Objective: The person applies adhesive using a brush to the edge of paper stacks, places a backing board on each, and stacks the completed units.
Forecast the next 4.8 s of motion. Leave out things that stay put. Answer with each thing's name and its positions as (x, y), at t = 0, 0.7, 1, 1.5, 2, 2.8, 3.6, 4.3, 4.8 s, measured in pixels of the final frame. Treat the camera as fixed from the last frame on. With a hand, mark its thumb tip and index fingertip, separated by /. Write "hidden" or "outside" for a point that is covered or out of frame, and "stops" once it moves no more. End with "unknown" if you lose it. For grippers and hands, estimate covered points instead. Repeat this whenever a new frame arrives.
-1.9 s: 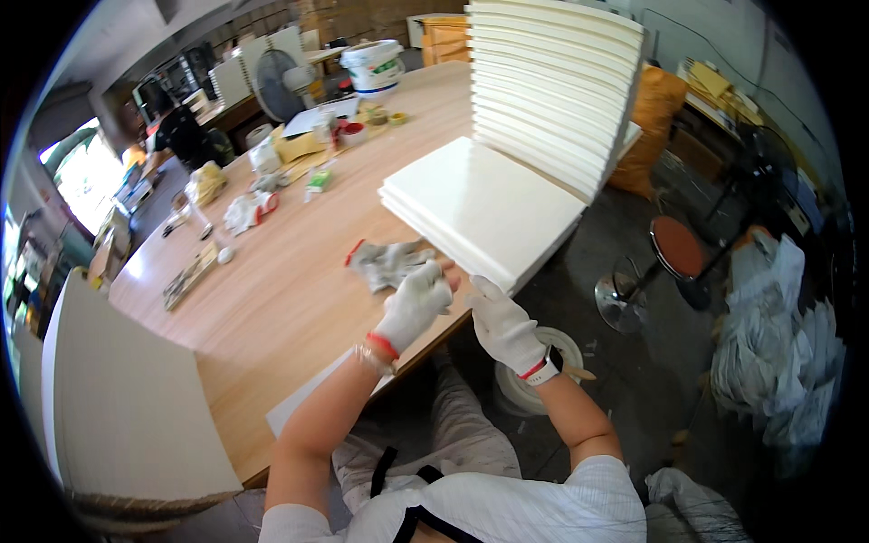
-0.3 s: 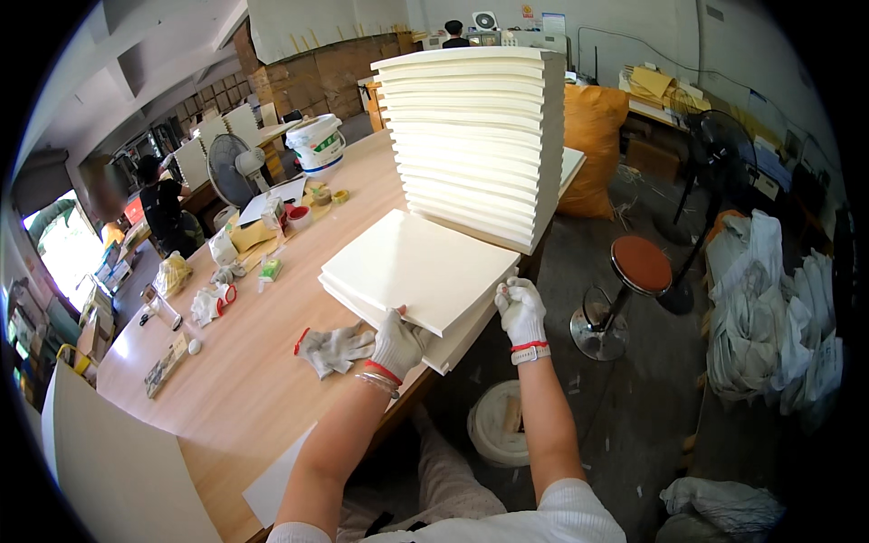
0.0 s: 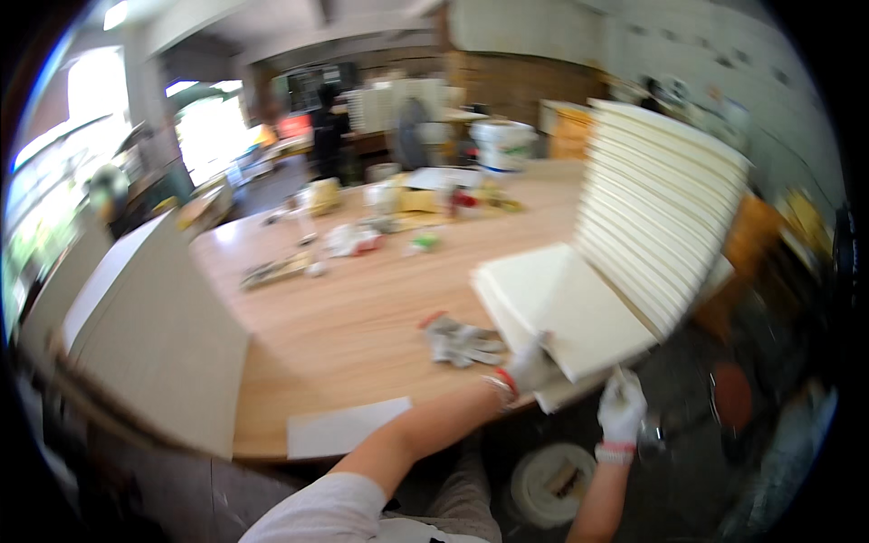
white paper stack with printed flap: (577, 315) (496, 300) (342, 357) (330, 359) (339, 362) (329, 359) (339, 362) (336, 359) (327, 359)
left hand: (552, 329)/(561, 334) (434, 303)/(446, 301) (302, 376)/(316, 366) (300, 387)/(298, 388) (299, 444)/(287, 422) stops
right hand: (626, 382)/(626, 375) (606, 326)/(578, 319) (422, 350)/(419, 352) (403, 366)/(406, 358) (408, 369)/(410, 365) (402, 376)/(411, 374) (398, 382)/(414, 367) (408, 393)/(414, 383) (411, 391)/(412, 389)

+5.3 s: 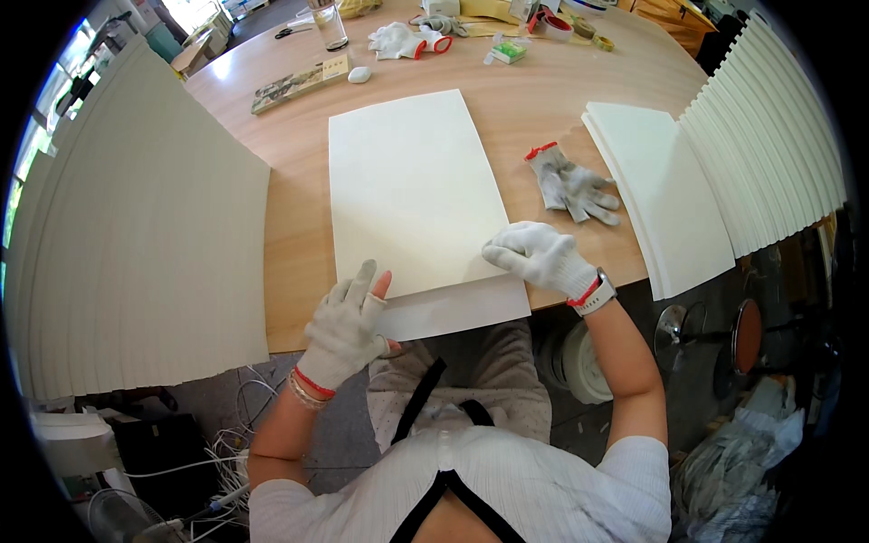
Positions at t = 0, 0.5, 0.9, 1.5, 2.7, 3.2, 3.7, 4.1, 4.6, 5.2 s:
white paper stack with printed flap: (413, 197) (416, 192) (412, 194) (416, 180) (417, 184) (414, 185) (393, 178) (302, 125) (31, 242) (30, 199)
loose gray work glove with red cuff: (570, 183) (570, 183) (570, 183) (570, 183) (412, 297) (601, 206) stops
left hand: (388, 344)/(385, 271) (379, 336)/(392, 270) (359, 281)/(354, 283) (395, 258)/(462, 245) (397, 264)/(470, 256) (384, 272)/(388, 224) (367, 255)/(366, 278) (257, 333)/(234, 258) unknown
right hand: (491, 257)/(494, 255) (499, 253)/(493, 250) (482, 263)/(488, 250) (497, 229)/(499, 212) (430, 304)/(442, 294) (496, 195)/(501, 207) (463, 143)/(456, 147) (464, 82)/(442, 65) (81, 98)/(94, 97) (243, 208)/(238, 203)

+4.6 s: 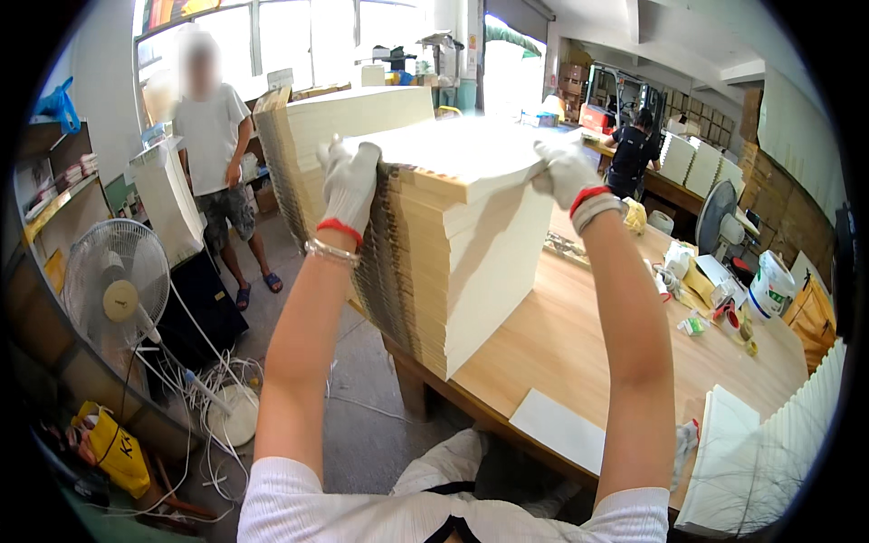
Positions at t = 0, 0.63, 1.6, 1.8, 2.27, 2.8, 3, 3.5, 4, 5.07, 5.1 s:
white paper stack with printed flap: (455, 152) (485, 142) hidden hidden hidden hidden hidden hidden hidden hidden hidden
white paper stack with printed flap: (724, 459) (724, 459) (728, 476) (726, 474) (728, 471) (733, 467) (737, 463) (704, 423) (598, 375) stops
left hand: (368, 140)/(325, 133) (341, 144)/(335, 138) (679, 509)/(715, 500) (677, 506)/(719, 489) (679, 499)/(722, 473) (685, 484)/(693, 474) (712, 461)/(708, 468) (671, 394)/(673, 396) (545, 361)/(538, 360) (500, 416)/(508, 386) (501, 416)/(508, 386)
right hand: (533, 143)/(536, 152) (577, 305)/(562, 298) outside/(652, 541) outside (696, 535)/(697, 533) (699, 535)/(694, 532) (706, 534)/(701, 530) (739, 478)/(725, 468) (630, 414)/(631, 412) (624, 419)/(627, 414) (623, 419)/(626, 416)

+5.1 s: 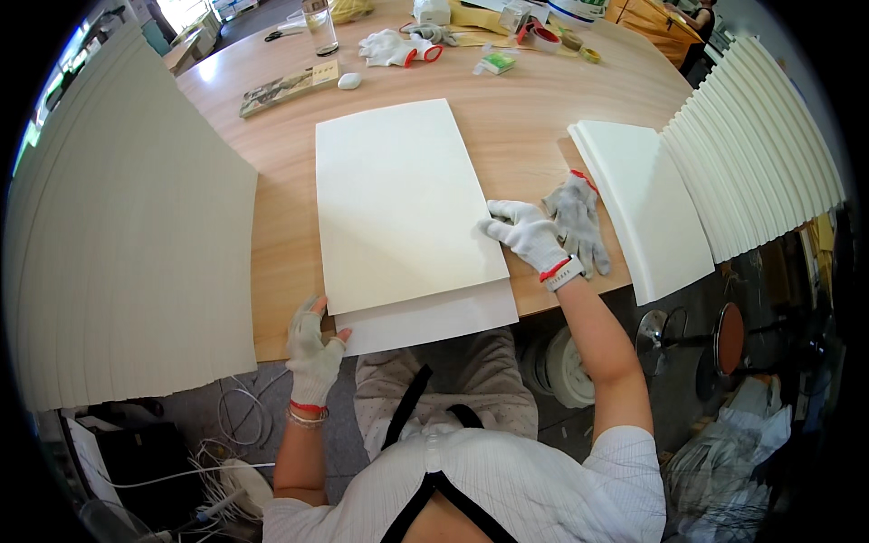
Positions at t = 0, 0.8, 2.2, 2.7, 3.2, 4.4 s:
white paper stack with printed flap: (405, 206) (405, 207) (403, 200) (407, 191) (404, 186) (363, 187)
loose gray work glove with red cuff: (578, 220) (578, 220) (578, 220) (556, 219) (319, 318) (597, 221)
left hand: (344, 332)/(320, 299) (319, 306)/(316, 288) (347, 276)/(333, 258) (378, 264)/(448, 263) (383, 268)/(457, 266) (316, 265)/(327, 278)
right hand: (480, 224)/(483, 214) (512, 261)/(499, 242) (468, 260)/(480, 249) (555, 218)/(548, 205) (345, 334)/(347, 324) (440, 147)/(431, 146)

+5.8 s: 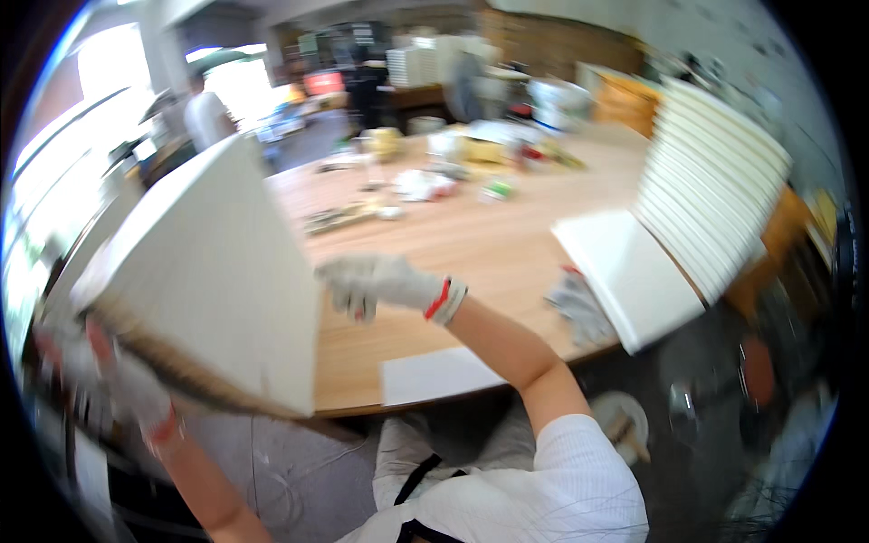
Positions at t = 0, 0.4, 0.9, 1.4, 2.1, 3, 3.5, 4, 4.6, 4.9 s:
white paper stack with printed flap: (627, 274) (627, 274) (627, 274) (627, 279) (622, 273) (619, 258) (470, 291) (432, 306) stops
left hand: (102, 339)/(84, 317) (608, 322)/(604, 318) (600, 295)/(616, 317) (604, 319)/(605, 311) (604, 323)/(623, 297) (597, 258)/(600, 263) (414, 298)/(424, 291) (375, 327)/(373, 331) (381, 400)/(363, 370) (382, 405)/(365, 371)
right hand: (325, 269)/(317, 275) (580, 359)/(587, 345) (592, 380)/(598, 382) (616, 359)/(615, 358) (682, 322)/(679, 320) (676, 312)/(665, 305) (546, 291)/(540, 297) (492, 309)/(489, 309) (489, 315)/(493, 315) (490, 319)/(494, 317)

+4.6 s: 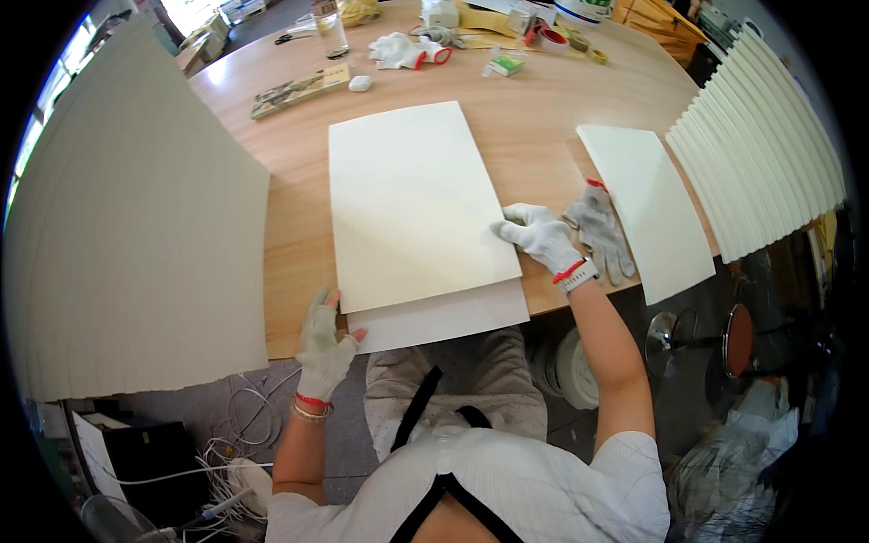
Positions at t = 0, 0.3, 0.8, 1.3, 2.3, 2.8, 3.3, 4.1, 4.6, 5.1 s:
white paper stack with printed flap: (415, 208) (417, 208) (415, 203) (416, 202) (422, 186) (419, 188) (401, 195) (320, 129) hidden hidden
loose gray work glove with red cuff: (600, 228) (600, 228) (600, 228) (600, 228) (347, 307) (572, 235) (596, 231) stops
left hand: (357, 329)/(333, 292) (358, 334)/(336, 293) (381, 335)/(398, 279) (363, 286)/(355, 289) (394, 268)/(475, 266) (391, 272)/(464, 259) (401, 289)/(435, 299) (305, 343)/(288, 265) unknown
right hand: (494, 226)/(497, 224) (494, 229)/(499, 225) (494, 263)/(492, 262) (482, 271)/(490, 261) (362, 328)/(365, 318) (565, 253)/(568, 245) (475, 199)/(475, 203) (466, 126)/(445, 95) unknown

